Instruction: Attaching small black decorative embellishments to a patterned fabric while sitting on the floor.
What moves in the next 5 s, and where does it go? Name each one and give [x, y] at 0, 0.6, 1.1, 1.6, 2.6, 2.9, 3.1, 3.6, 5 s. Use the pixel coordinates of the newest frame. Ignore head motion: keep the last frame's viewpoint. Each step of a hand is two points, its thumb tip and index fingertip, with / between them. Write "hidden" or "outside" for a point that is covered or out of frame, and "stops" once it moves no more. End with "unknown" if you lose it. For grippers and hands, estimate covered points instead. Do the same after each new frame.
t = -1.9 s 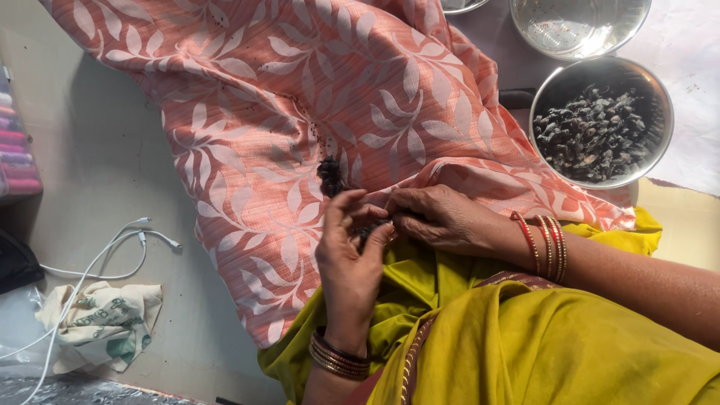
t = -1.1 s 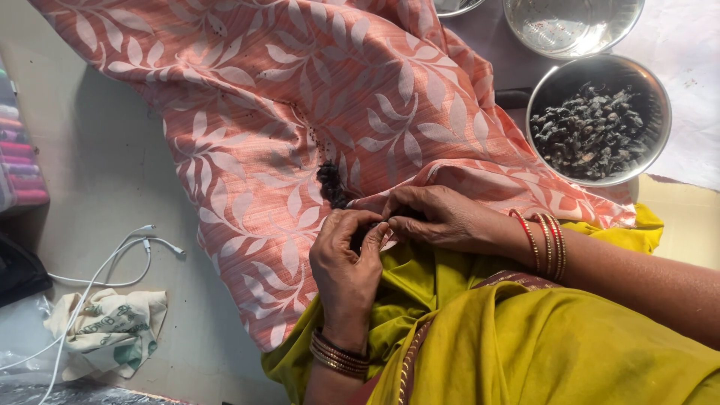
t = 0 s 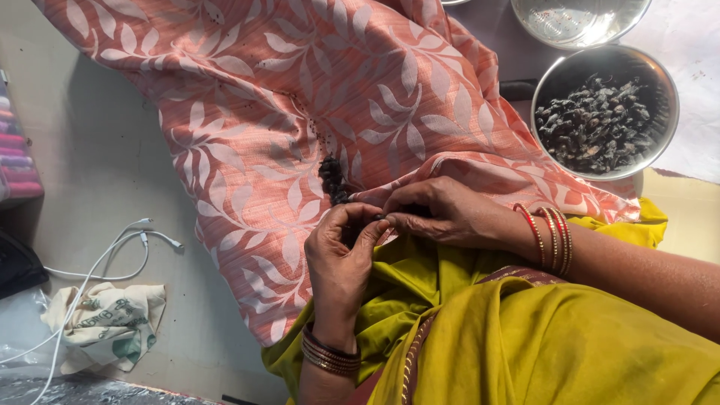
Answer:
handful of small black embellishments: [353, 233] [370, 231] [382, 229] [382, 233] [372, 226] [380, 224] [380, 230] [376, 217] [406, 202]
left hand: [386, 222]/[380, 214] [373, 231]/[378, 209] [393, 238]/[382, 207] [382, 244]/[381, 209] [380, 227]/[377, 213] [379, 230]/[377, 213] [383, 235]/[375, 227] [380, 223]/[375, 209] [378, 213]/[376, 208]
right hand: [392, 225]/[382, 217] [411, 230]/[394, 226] [396, 231]/[378, 214] [407, 243]/[392, 233] [392, 222]/[384, 223] [391, 231]/[383, 225] [397, 237]/[389, 225] [389, 212]/[382, 215] [386, 227]/[387, 216]

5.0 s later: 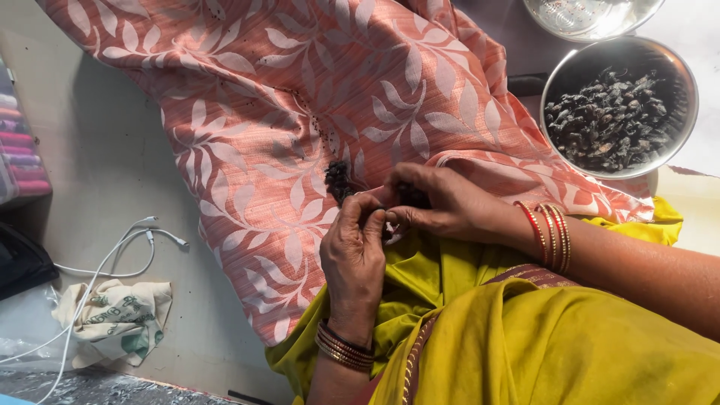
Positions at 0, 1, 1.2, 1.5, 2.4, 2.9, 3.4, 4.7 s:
handful of small black embellishments: [409, 197] hidden hidden hidden [399, 216] [402, 212] [406, 208] hidden
left hand: [382, 208]/[379, 203] [377, 215]/[379, 208] [367, 212]/[371, 206] [385, 215]/[360, 203] [387, 224]/[372, 200] [371, 233]/[377, 223] [391, 228]/[377, 210] [380, 217]/[378, 208]
right hand: [389, 223]/[390, 211] [409, 224]/[392, 221] [417, 226]/[400, 229] [392, 212]/[379, 214] [399, 226]/[386, 205] [422, 228]/[404, 227] [395, 224]/[399, 217] [409, 222]/[394, 223]

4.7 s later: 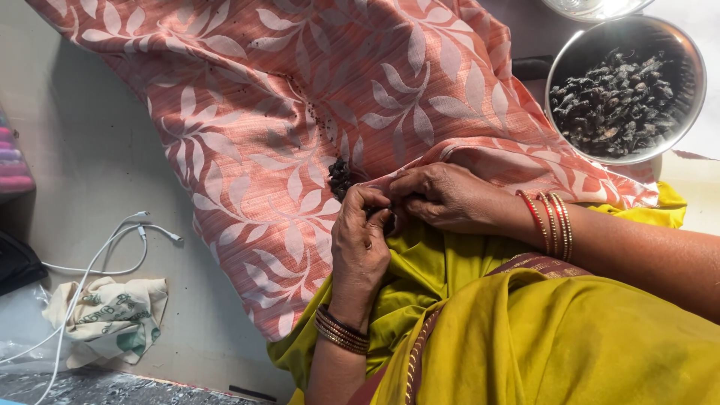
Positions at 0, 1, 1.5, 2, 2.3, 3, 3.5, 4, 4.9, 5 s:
handful of small black embellishments: hidden [409, 191] [375, 208] [385, 207] [396, 200] [375, 212] [374, 211] [374, 217] [379, 213] [381, 213]
left hand: [379, 208]/[378, 198] [390, 209]/[359, 190] [385, 207]/[365, 188] [372, 203]/[347, 186] [374, 196]/[344, 179] [365, 221]/[356, 190] [383, 209]/[339, 172] [380, 211]/[374, 199] [376, 216]/[362, 186] [379, 216]/[363, 191]
right hand: [409, 212]/[394, 213] [398, 206]/[377, 194] [401, 218]/[386, 201] [398, 201]/[378, 200] [387, 214]/[370, 195] [403, 217]/[394, 209] [390, 202]/[384, 196] [397, 213]/[380, 199] [399, 216]/[380, 205] [402, 217]/[382, 206]

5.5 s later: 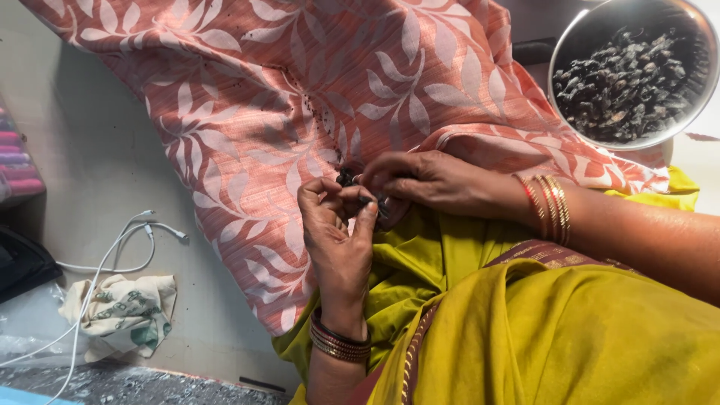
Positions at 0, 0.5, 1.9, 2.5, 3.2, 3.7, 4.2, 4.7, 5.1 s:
handful of small black embellishments: [380, 205] [392, 189] [389, 195] [400, 175] [391, 200] [405, 182] [399, 190] [400, 193] [406, 192]
left hand: [377, 206]/[347, 185] [378, 200]/[343, 172] [375, 198]/[336, 171] [372, 197]/[368, 187] [380, 200]/[374, 198] [383, 208]/[380, 199] [374, 200]/[372, 206] [369, 200]/[357, 189] [381, 208]/[360, 200]
right hand: [397, 195]/[375, 189] [386, 200]/[372, 196] [383, 215]/[365, 191] [386, 191]/[374, 192] [395, 212]/[377, 197] [404, 202]/[396, 205] [390, 217]/[364, 185] [396, 213]/[372, 199] [405, 208]/[390, 203]

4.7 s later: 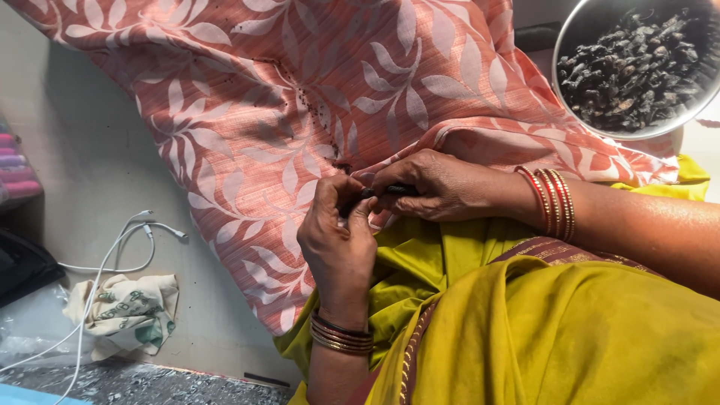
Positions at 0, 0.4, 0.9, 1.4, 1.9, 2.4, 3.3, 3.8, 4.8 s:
handful of small black embellishments: [399, 189] [406, 188] [403, 176] [399, 167] [401, 173] [401, 168] stops
small clump of black bits: hidden hidden hidden hidden hidden [351, 205] hidden hidden [338, 223]
left hand: [367, 197]/[355, 186] [381, 205]/[359, 197] [372, 196]/[349, 178] [368, 199]/[363, 187] [360, 198]/[362, 187] [375, 196]/[373, 189] [362, 194]/[358, 188] [366, 196]/[358, 192] [371, 201]/[364, 192]
right hand: [396, 210]/[371, 196] [405, 204]/[390, 199] [385, 196]/[366, 185] [382, 183]/[372, 189] [385, 202]/[378, 197] [384, 187]/[374, 188] [399, 197]/[381, 202] [378, 191]/[368, 190] [383, 187]/[372, 191]

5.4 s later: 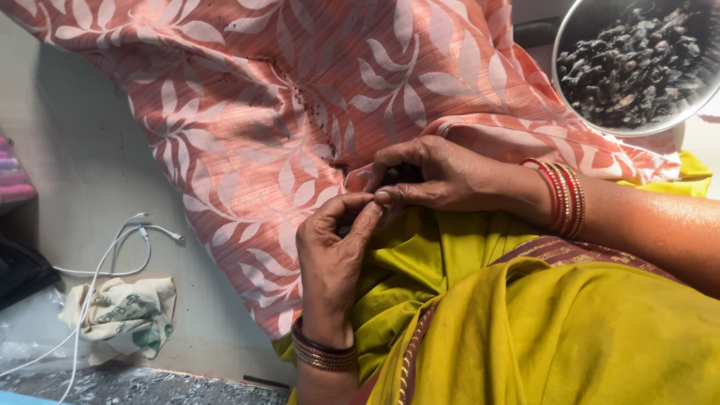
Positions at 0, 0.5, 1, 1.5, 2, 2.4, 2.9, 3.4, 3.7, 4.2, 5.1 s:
handful of small black embellishments: [401, 175] [397, 178] [393, 180] [397, 183] [401, 185] [472, 143] [589, 74] outside hidden hidden hidden
small clump of black bits: [343, 228] hidden hidden hidden hidden [298, 221] [318, 224] [338, 227] [350, 229] stops
left hand: [378, 203]/[378, 198] [369, 202]/[364, 199] [360, 196]/[352, 198] [371, 201]/[372, 197] [365, 206]/[367, 214] [382, 209]/[373, 209] [352, 205]/[365, 211] [341, 201]/[359, 193] [420, 242]/[413, 212] [421, 245]/[414, 236] [421, 232]/[417, 210]
right hand: [382, 205]/[372, 193] [389, 215]/[371, 207] [381, 198]/[365, 195] [385, 211]/[373, 194] [398, 204]/[384, 212] [392, 213]/[380, 218] [410, 177]/[425, 198] outside outside [420, 183]/[403, 170] [619, 12]/[616, 2]

